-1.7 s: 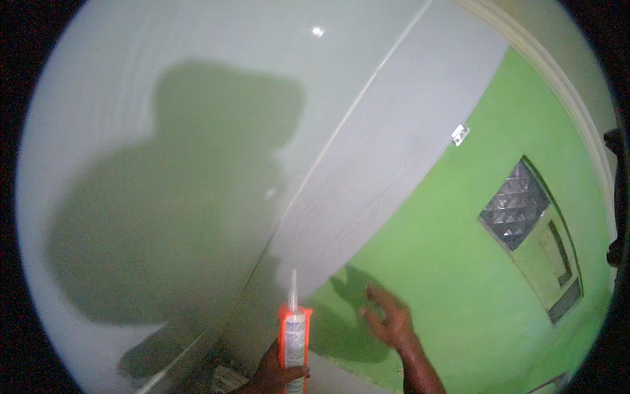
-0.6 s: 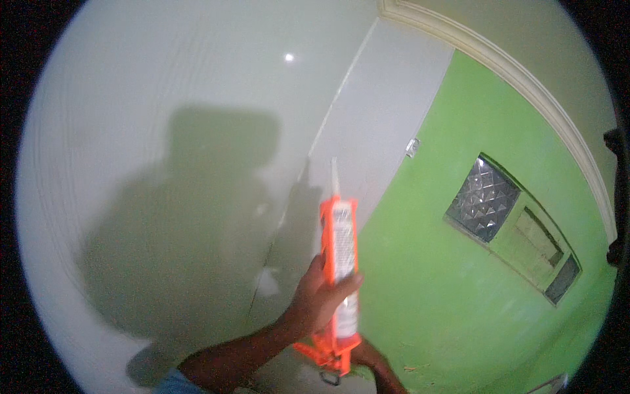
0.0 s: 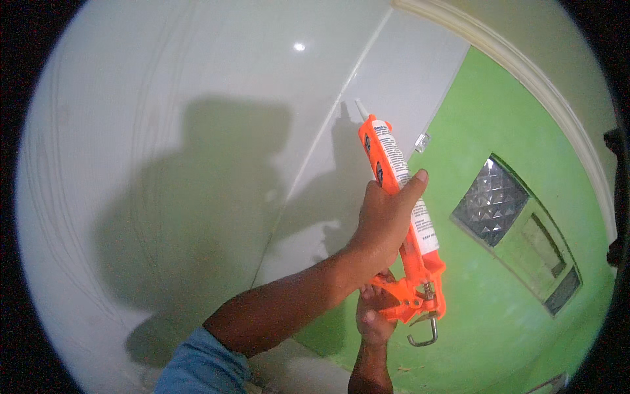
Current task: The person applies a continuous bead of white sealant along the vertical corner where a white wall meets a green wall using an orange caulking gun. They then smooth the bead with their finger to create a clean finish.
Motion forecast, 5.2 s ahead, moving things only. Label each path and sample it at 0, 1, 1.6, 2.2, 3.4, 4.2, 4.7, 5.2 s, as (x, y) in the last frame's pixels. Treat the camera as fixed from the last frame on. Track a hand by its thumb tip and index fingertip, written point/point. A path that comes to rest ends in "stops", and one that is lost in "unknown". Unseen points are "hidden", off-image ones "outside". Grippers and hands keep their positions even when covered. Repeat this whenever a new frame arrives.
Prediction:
orange caulking gun with sealant tube: (405, 217) (398, 185) (398, 186) (398, 188) (399, 193) (398, 195) stops
left hand: (421, 178)/(411, 191) (401, 137)/(386, 151) (396, 136)/(393, 149) (401, 139)/(380, 151) (399, 142)/(392, 158) (398, 144)/(389, 159) stops
right hand: (366, 315)/(388, 264) (398, 262)/(380, 241) (398, 262)/(379, 242) (401, 257)/(376, 248) (394, 258)/(372, 260) (382, 268)/(371, 256) (385, 265)/(371, 263) (385, 266)/(373, 263)

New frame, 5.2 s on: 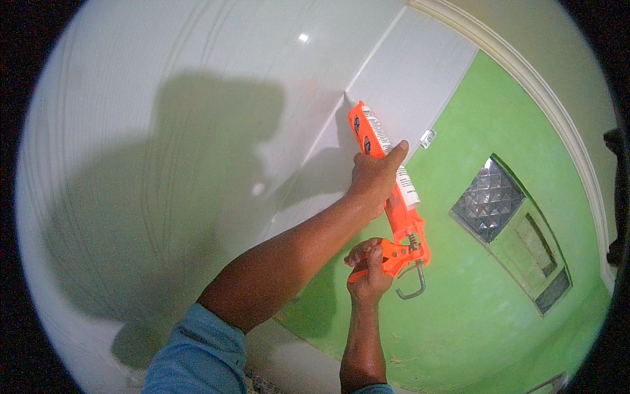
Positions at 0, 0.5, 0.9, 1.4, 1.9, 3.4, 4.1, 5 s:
orange caulking gun with sealant tube: (396, 189) (394, 189) (395, 190) (395, 189) (365, 228) (269, 341) (268, 343) (264, 343)
left hand: (400, 145)/(393, 158) (400, 145)/(387, 159) (399, 143)/(394, 157) (399, 143)/(391, 160) (379, 201)/(371, 201) (281, 368)/(261, 345) (280, 370)/(261, 344) (275, 370)/(255, 345)
right hand: (378, 246)/(369, 245) (369, 254)/(376, 232) (371, 259)/(374, 231) (377, 251)/(371, 243) (350, 308)/(342, 278) (344, 109)/(350, 89) (339, 113)/(343, 92) (328, 132)/(336, 112)

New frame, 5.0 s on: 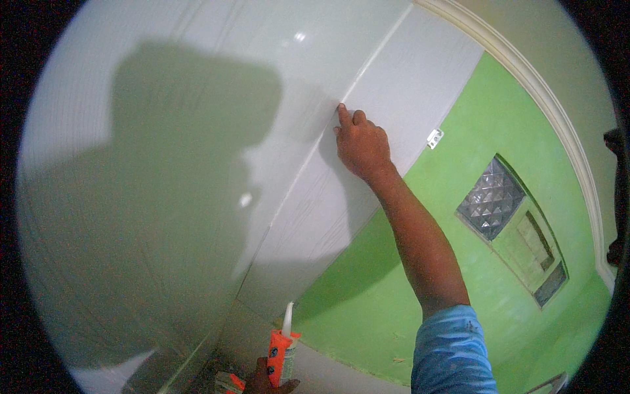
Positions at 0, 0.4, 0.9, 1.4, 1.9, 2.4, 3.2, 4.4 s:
orange caulking gun with sealant tube: (281, 359) (279, 357) (279, 353) (279, 354) (280, 354) (279, 353) (276, 354) (400, 196)
left hand: (298, 384)/(271, 361) (297, 384)/(268, 359) (296, 379)/(269, 355) (296, 379)/(270, 358) (298, 379)/(270, 355) (294, 378)/(268, 354) (286, 373)/(262, 349) (411, 153)/(408, 164)
right hand: (338, 132)/(346, 110) (343, 132)/(343, 110) (357, 106)/(361, 85) (354, 107)/(358, 88) (359, 100)/(362, 80) (359, 99)/(364, 80) (341, 136)/(342, 115) (366, 262)/(384, 233)

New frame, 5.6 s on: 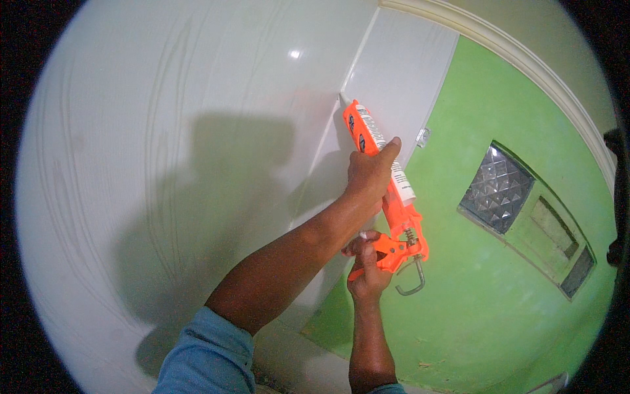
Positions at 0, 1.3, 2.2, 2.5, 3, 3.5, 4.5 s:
right hand: (369, 245)/(365, 235) (374, 255)/(383, 229) (369, 247)/(369, 232) (371, 247)/(368, 234) (373, 248)/(370, 235) (373, 258)/(385, 227) (380, 248)/(379, 232)

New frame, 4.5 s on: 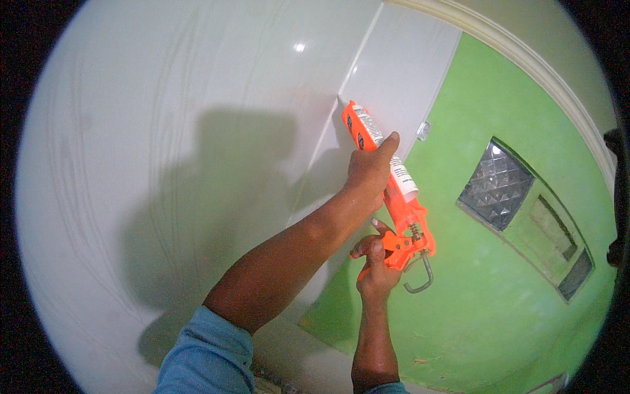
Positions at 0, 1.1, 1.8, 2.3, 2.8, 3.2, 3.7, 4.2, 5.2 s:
orange caulking gun with sealant tube: (394, 182) (291, 341) (293, 343) (296, 345) (296, 348) (294, 350) (278, 351) (262, 347) (281, 324)
left hand: (392, 136)/(391, 149) (305, 365)/(282, 340) (305, 365)/(285, 346) (307, 369)/(289, 348) (306, 374)/(287, 352) (305, 375)/(286, 353) (281, 372)/(261, 351) (274, 366)/(253, 346) (291, 355)/(273, 334)
right hand: (377, 239)/(377, 224) (347, 110)/(354, 87) (342, 104)/(349, 87) (341, 109)/(347, 92) (340, 119)/(344, 101) (334, 128)/(339, 111) (348, 209)/(351, 179) (387, 229)/(401, 206) (385, 224)/(401, 200)

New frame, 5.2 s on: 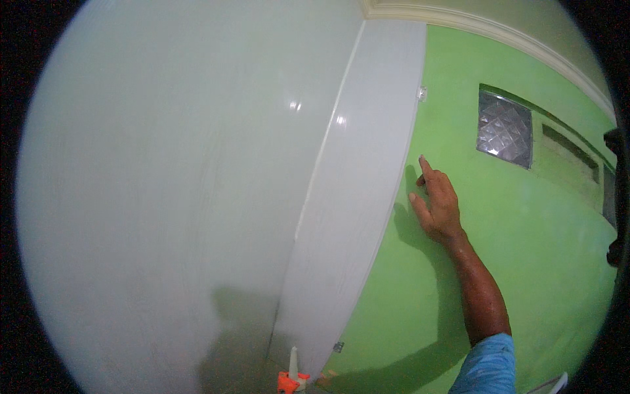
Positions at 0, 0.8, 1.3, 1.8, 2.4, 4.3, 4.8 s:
orange caulking gun with sealant tube: (292, 380) (298, 393) outside outside outside outside outside
right hand: (413, 197)/(423, 157) (344, 122)/(344, 108) (342, 120)/(341, 108) (342, 127)/(339, 115) (335, 146)/(332, 133) (312, 227)/(309, 209) (310, 233)/(307, 216)

